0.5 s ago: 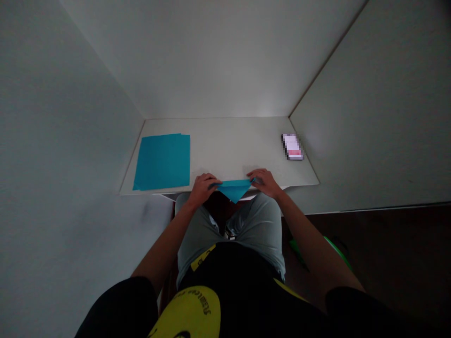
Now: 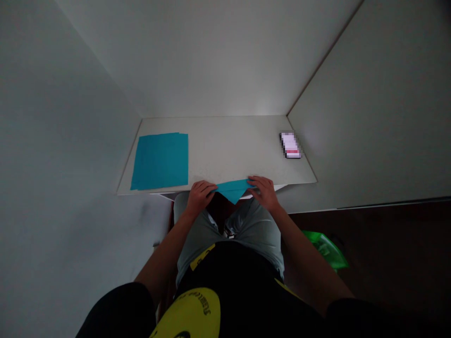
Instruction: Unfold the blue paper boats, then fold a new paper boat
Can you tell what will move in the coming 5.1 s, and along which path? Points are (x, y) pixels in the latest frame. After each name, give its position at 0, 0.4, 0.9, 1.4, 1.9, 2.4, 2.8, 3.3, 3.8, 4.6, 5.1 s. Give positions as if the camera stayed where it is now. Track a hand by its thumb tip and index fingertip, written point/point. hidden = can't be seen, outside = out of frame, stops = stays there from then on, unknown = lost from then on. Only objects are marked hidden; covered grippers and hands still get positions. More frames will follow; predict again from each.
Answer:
blue paper boat: (234, 190) (232, 161) (233, 163) (232, 162) (233, 165) (224, 164) (228, 169) (229, 175) (232, 188) (233, 170) (232, 165)
left hand: (214, 190)/(217, 188) (215, 165)/(213, 162) (220, 169)/(217, 166) (216, 168)/(214, 165) (221, 171)/(217, 170) (222, 173)/(216, 168) (221, 172)/(222, 170) (221, 173)/(227, 167) (218, 189)/(228, 183) (227, 173)/(225, 166) (230, 175)/(230, 163)
right hand: (249, 190)/(247, 184) (248, 164)/(249, 164) (249, 166)/(246, 163) (245, 168)/(245, 164) (249, 163)/(249, 164) (231, 170)/(225, 167) (237, 170)/(235, 167) (237, 173)/(230, 169) (242, 189)/(234, 183) (243, 169)/(240, 168) (227, 168)/(230, 161)

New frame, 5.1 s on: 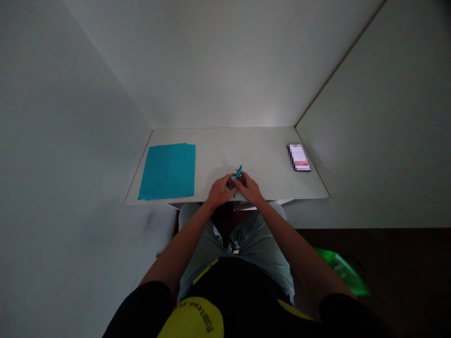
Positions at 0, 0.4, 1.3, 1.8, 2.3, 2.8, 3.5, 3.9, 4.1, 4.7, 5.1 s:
blue paper boat: (237, 177) (237, 180) (238, 179) (236, 179) (237, 179) (239, 175) (236, 176) (234, 178) (235, 178) (238, 184) (278, 145)
left hand: (236, 187)/(236, 175) (239, 189)/(237, 176) (239, 188)/(236, 176) (229, 181)/(234, 173) (233, 181)/(232, 173) (228, 174)/(228, 177) (229, 175)/(226, 179) (214, 168)/(221, 182) (215, 169)/(222, 182) (217, 170)/(223, 175) (220, 172)/(226, 176)
right hand: (233, 180)/(236, 172) (235, 182)/(234, 172) (238, 179)/(234, 177) (245, 178)/(238, 174) (240, 180)/(240, 174) (248, 173)/(249, 176) (245, 176)/(251, 178) (253, 170)/(251, 180) (247, 177)/(249, 168) (253, 194)/(248, 195) (277, 157)/(274, 156)

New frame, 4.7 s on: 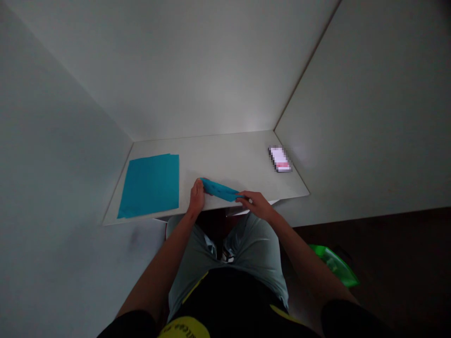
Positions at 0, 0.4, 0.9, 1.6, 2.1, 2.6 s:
blue paper boat: (221, 191) (258, 148) (256, 141) stops
blue paper sheet: (151, 185) (151, 185) (151, 185) (151, 190) (176, 186) (228, 177)
left hand: (200, 179)/(208, 182) (204, 180)/(211, 184) (213, 182)/(213, 186) (152, 218)/(157, 213) (178, 201)/(185, 200) (215, 167)/(200, 130)
right hand: (238, 199)/(234, 200) (259, 160)/(257, 159) (234, 168)/(232, 158) (228, 188)/(226, 187) (220, 194)/(220, 177) (243, 168)/(243, 169)

